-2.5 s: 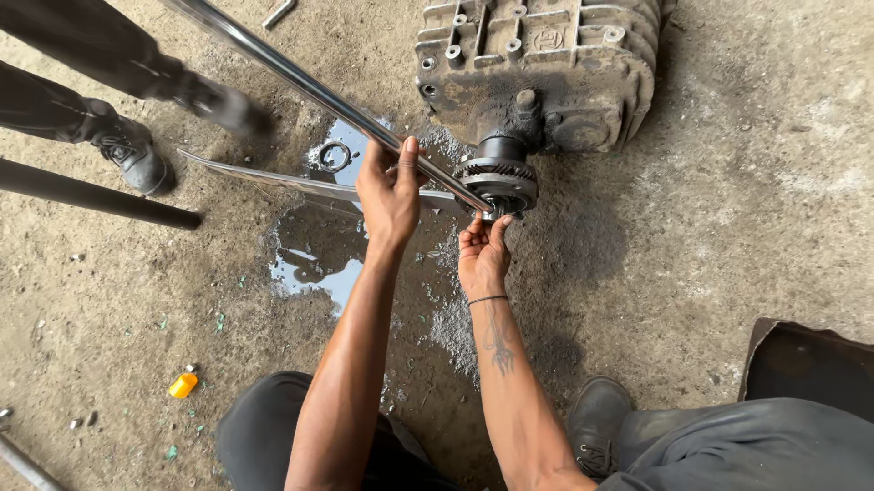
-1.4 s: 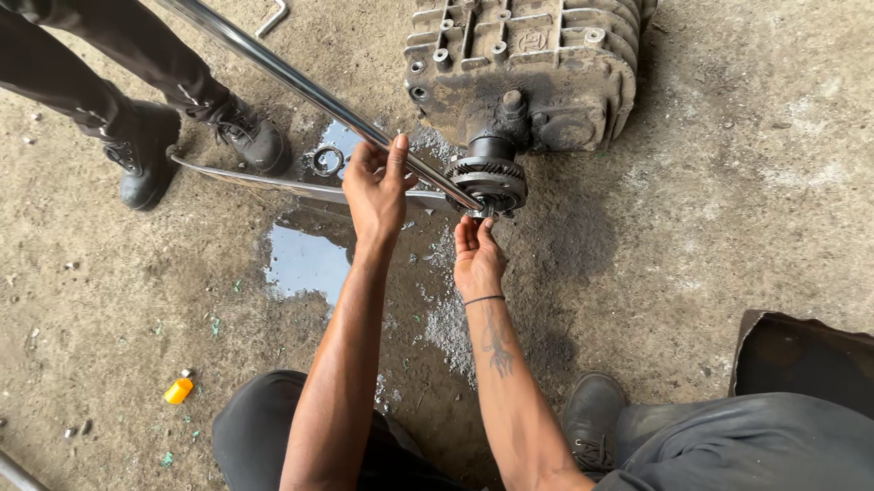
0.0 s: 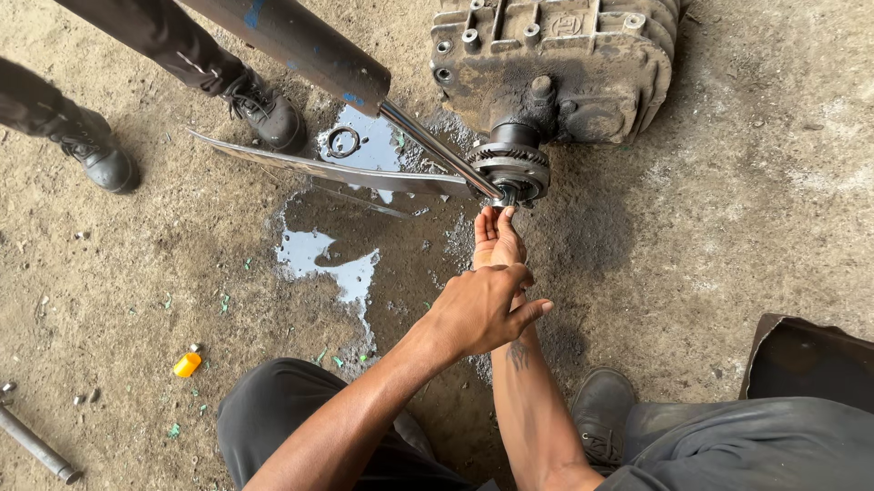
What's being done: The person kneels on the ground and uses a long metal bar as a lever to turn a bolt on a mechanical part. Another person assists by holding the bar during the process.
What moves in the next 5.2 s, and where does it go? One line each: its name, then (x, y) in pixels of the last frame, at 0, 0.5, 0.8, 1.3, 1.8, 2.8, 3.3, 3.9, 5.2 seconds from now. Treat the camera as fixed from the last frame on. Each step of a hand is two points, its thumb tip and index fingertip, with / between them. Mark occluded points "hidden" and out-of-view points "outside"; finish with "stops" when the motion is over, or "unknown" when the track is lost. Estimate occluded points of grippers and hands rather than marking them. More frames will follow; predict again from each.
long chrome socket wrench bar: (423, 139) (410, 139) (402, 138) (386, 150) (385, 150) (379, 180) (383, 192) (385, 188) (460, 99)
left hand: (546, 307)/(520, 289) (546, 307)/(517, 290) (545, 308)/(519, 290) (543, 309)/(514, 293) (543, 309)/(514, 293) (538, 306)/(509, 282) (505, 268)/(485, 258) (397, 182)/(408, 194) (513, 166)/(494, 170)

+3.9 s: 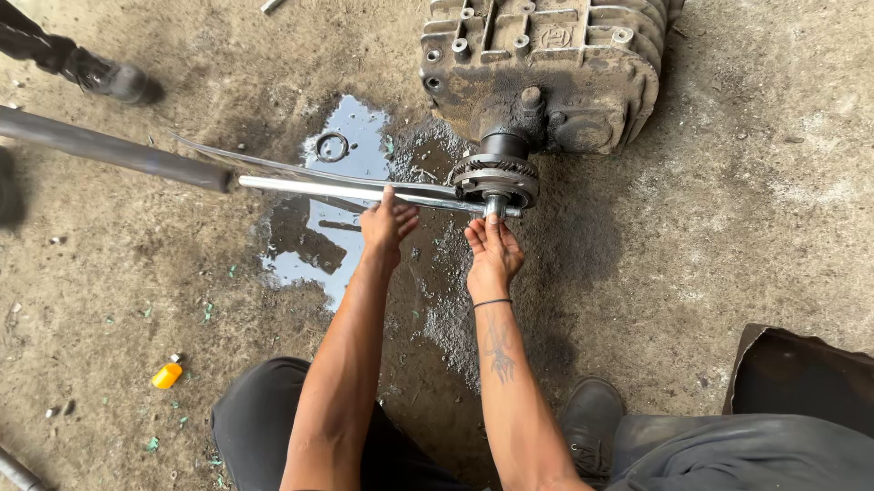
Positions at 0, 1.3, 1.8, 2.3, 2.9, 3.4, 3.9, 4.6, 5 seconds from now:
long chrome socket wrench bar: (376, 195) (480, 99) (426, 95) (357, 79) (363, 78) (352, 88) (358, 98) (438, 157) (429, 153)
left hand: (388, 189)/(399, 201) (505, 176)/(486, 180) (452, 137)/(444, 147) (433, 137)/(429, 153) (430, 136)/(426, 145) (432, 140)/(427, 154) (450, 173)/(436, 184) (518, 285)/(483, 268) (517, 290)/(479, 275)
right hand: (492, 216)/(490, 217) (508, 221)/(473, 204) (513, 217)/(476, 214) (516, 215)/(476, 218) (496, 217)/(481, 219) stops

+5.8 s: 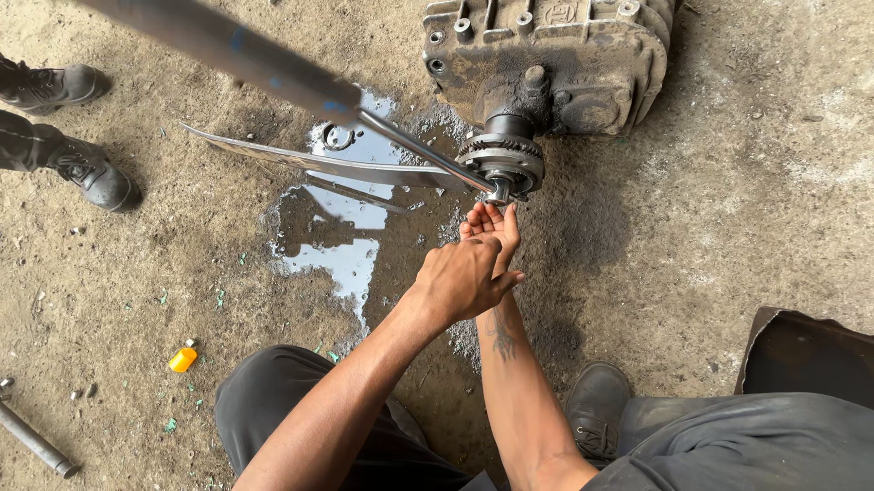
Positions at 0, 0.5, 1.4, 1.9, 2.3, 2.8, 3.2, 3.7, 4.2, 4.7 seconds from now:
long chrome socket wrench bar: (407, 142) (394, 146) (386, 147) (373, 162) (373, 162) (373, 162) (373, 162) (364, 188) (309, 212) (369, 320)
left hand: (521, 279)/(483, 266) (519, 278)/(482, 265) (519, 279)/(481, 264) (519, 279)/(480, 262) (518, 279)/(482, 264) (517, 280)/(481, 264) (491, 261)/(462, 256) (388, 172)/(404, 186) (374, 175)/(389, 181) (385, 212)/(407, 225)
right hand: (517, 203)/(490, 207) (518, 203)/(487, 206) (525, 205)/(484, 205) (526, 205)/(484, 206) (527, 205)/(483, 206) (529, 208)/(484, 206) (530, 207)/(485, 207) (518, 197)/(490, 203) (518, 195)/(500, 208) (531, 238)/(485, 240)

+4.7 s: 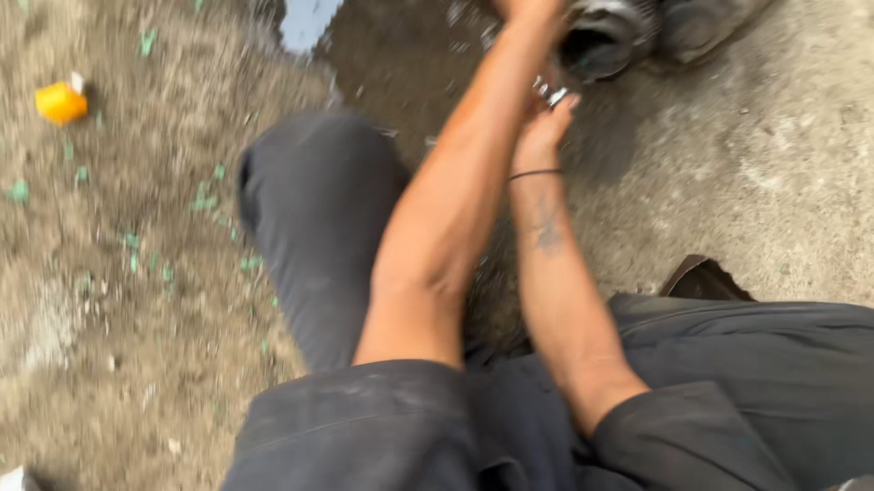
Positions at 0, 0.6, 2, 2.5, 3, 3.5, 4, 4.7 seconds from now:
long chrome socket wrench bar: (546, 90) hidden outside outside outside outside outside outside
left hand: outside/(491, 21) (514, 46)/(510, 81) outside outside/(670, 15) outside/(654, 3) outside outside outside
right hand: (581, 104)/(532, 90) (585, 106)/(530, 106) (547, 113)/(521, 102) (521, 82)/(506, 82) (535, 87)/(511, 82) (545, 80)/(512, 79) (522, 83)/(502, 88) (532, 86)/(509, 91)

